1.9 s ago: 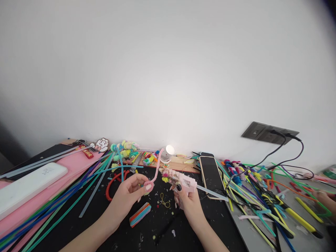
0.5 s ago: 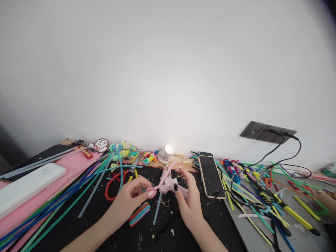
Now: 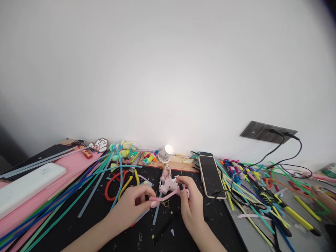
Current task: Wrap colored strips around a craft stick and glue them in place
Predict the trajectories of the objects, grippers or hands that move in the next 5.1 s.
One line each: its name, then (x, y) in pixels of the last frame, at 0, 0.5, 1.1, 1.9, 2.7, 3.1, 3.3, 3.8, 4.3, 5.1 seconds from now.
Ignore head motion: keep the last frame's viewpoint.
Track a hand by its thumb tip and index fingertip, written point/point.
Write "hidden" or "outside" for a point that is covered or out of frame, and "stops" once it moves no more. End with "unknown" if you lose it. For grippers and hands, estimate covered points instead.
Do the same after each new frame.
coiled pink pipe cleaner: (162, 199) (158, 184) (154, 182) (151, 184) (157, 181) (157, 182) (157, 183) (155, 182) stops
left hand: (157, 200)/(154, 204) (151, 184)/(149, 186) (147, 179)/(144, 177) (145, 176)/(142, 174) (151, 188)/(149, 183) (152, 193)/(150, 184) (152, 191)/(150, 182) (144, 179)/(146, 187) (143, 178)/(136, 188) (144, 181)/(148, 176)
right hand: (183, 185)/(177, 179) (182, 183)/(176, 188) (173, 188)/(171, 202) (163, 201)/(161, 213) (179, 185)/(179, 199) (180, 183)/(183, 197) (181, 183)/(184, 197) (179, 183)/(181, 197) (181, 183)/(184, 197) (180, 183)/(181, 197)

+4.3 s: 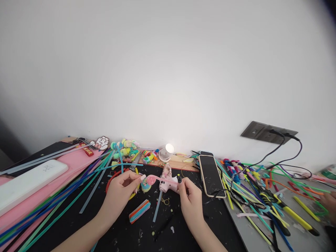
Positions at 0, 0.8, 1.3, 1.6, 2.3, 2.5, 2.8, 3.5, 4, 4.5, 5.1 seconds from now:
coiled pink pipe cleaner: (156, 178) (156, 179) (158, 187) (157, 188) (157, 182) (156, 181) (157, 182) (155, 178) (155, 185) (157, 185) (160, 189)
left hand: (144, 176)/(137, 185) (145, 179)/(149, 174) (147, 185)/(158, 186) (151, 189)/(157, 188) (152, 183)/(151, 183) (152, 182)/(150, 181) (152, 183)/(151, 183) (149, 178)/(146, 178) (149, 178)/(146, 177) (151, 185)/(149, 183) (153, 197)/(156, 189)
right hand: (182, 181)/(184, 195) (180, 181)/(181, 195) (180, 182)/(181, 197) (180, 182)/(181, 196) (177, 179)/(181, 195) (177, 179)/(181, 196) (178, 180)/(180, 195) (174, 185)/(175, 198) (162, 205)/(161, 221) (176, 178)/(178, 190) (181, 174)/(185, 186)

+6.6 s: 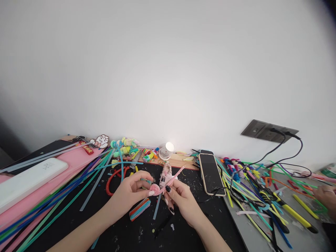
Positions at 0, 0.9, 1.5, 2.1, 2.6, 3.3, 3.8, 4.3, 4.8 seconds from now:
coiled pink pipe cleaner: (159, 191) (159, 191) (159, 194) (159, 197) (159, 199) (158, 198) (158, 196) (158, 199) (157, 201)
left hand: (155, 191)/(152, 182) (155, 190)/(157, 193) (156, 194)/(152, 200) (157, 197)/(152, 205) (158, 200)/(153, 207) (157, 197)/(159, 201) (157, 194)/(156, 190) (157, 196)/(155, 190) (157, 199)/(154, 191)
right hand: (167, 186)/(167, 194) (165, 188)/(165, 198) (162, 190)/(165, 200) (160, 194)/(168, 202) (163, 201)/(168, 207) (162, 202)/(166, 207) (162, 193)/(163, 206) (164, 198)/(164, 210) (162, 201)/(167, 212)

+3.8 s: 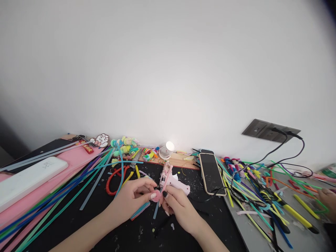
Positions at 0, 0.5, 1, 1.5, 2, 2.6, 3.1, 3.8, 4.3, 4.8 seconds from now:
left hand: (157, 193)/(157, 189) (158, 195)/(155, 190) (158, 198)/(155, 190) (157, 196)/(153, 189) (157, 194)/(154, 191) (156, 193)/(153, 189) (157, 191)/(155, 193) (155, 190)/(157, 181) (153, 198)/(160, 193) (153, 200)/(162, 190)
right hand: (163, 192)/(164, 206) (164, 197)/(165, 210) (163, 201)/(167, 212) (164, 199)/(166, 210) (163, 199)/(167, 210) (163, 193)/(167, 210) (168, 184)/(171, 202) (174, 179)/(175, 196) (170, 182)/(170, 201) (169, 181)/(171, 200)

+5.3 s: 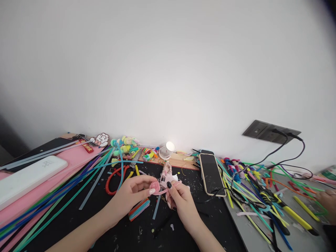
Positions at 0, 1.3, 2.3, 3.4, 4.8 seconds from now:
coiled pink pipe cleaner: (157, 189) (158, 203) (161, 188) (160, 186) (143, 169)
left hand: (156, 188)/(158, 184) (159, 202)/(159, 200) (156, 192)/(160, 192) (151, 177)/(154, 184) (142, 168)/(138, 168)
right hand: (169, 182)/(169, 201) (162, 193)/(167, 210) (171, 183)/(170, 193) (172, 185)/(167, 189) (170, 186)/(166, 180)

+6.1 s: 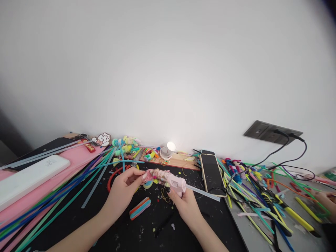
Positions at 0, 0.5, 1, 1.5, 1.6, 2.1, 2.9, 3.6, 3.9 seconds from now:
left hand: (147, 175)/(145, 178) (147, 175)/(145, 177) (147, 174)/(144, 175) (145, 173)/(143, 173) (145, 172)/(143, 173) (144, 170)/(141, 170) stops
right hand: (167, 188)/(162, 185) (167, 187)/(162, 178) (168, 187)/(164, 177) (168, 187)/(164, 177) (168, 187)/(164, 176) (168, 186)/(164, 175) (168, 187)/(164, 175) (168, 187)/(163, 176) (166, 189)/(162, 183)

